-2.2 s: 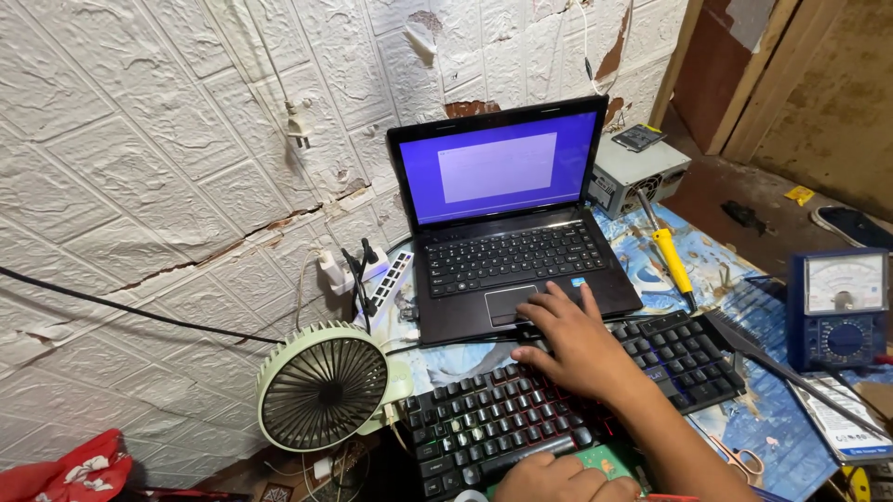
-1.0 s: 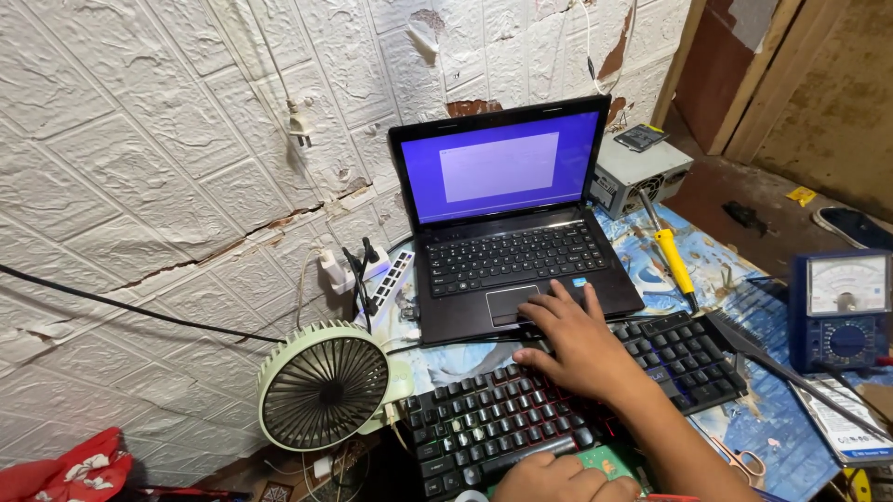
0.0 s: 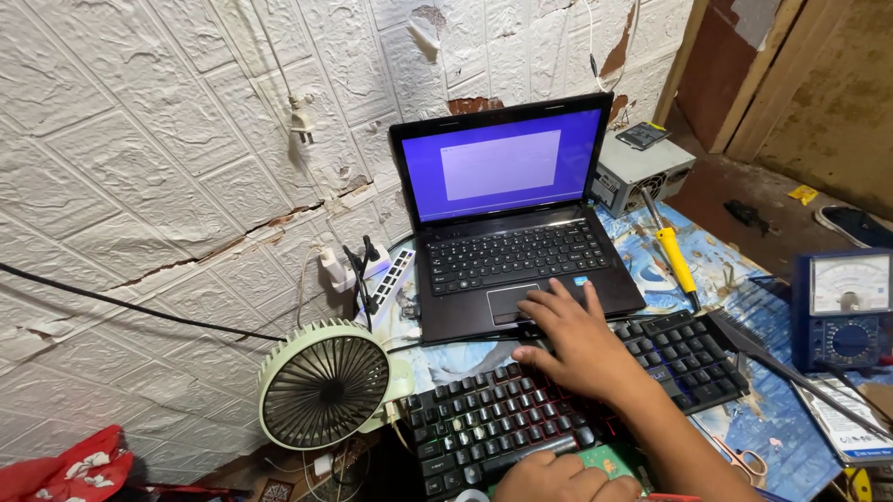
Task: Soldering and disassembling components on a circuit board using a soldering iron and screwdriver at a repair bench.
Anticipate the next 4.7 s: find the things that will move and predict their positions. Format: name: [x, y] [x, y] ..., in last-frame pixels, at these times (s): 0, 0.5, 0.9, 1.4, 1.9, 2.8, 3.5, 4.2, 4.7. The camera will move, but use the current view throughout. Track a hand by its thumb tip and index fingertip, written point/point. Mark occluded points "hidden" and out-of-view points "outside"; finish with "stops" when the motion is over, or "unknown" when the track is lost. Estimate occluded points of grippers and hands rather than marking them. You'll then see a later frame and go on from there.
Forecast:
right hand: [515, 352]/[520, 306] [514, 352]/[520, 310] [515, 352]/[522, 307] [516, 342]/[523, 295] [515, 353]/[520, 308] [514, 350]/[520, 307] [516, 347]/[523, 300] [518, 338]/[524, 294] [528, 322]/[519, 291]

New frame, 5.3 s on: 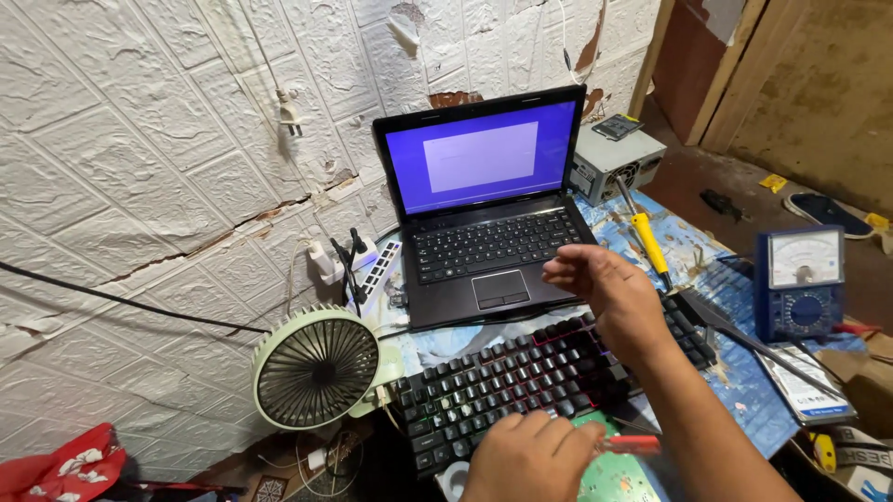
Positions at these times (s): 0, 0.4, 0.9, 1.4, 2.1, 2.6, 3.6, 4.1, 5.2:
small red-handled screwdriver: [628, 445] [566, 379] [588, 415] [599, 392] [489, 339] stops
left hand: [598, 433]/[592, 436] [535, 406]/[542, 401] [568, 439]/[565, 434] [590, 446]/[583, 405] [445, 333]/[444, 334] [447, 335]/[448, 337] [373, 419]/[362, 385] [367, 409]/[380, 357] [335, 413]/[342, 424]
right hand: [595, 255]/[561, 255] [607, 334]/[557, 311] [621, 421]/[602, 408] [655, 396]/[636, 386] [760, 378]/[735, 353] [781, 368]/[755, 349] [770, 356]/[753, 343] [769, 356]/[754, 337] [749, 347]/[733, 330]

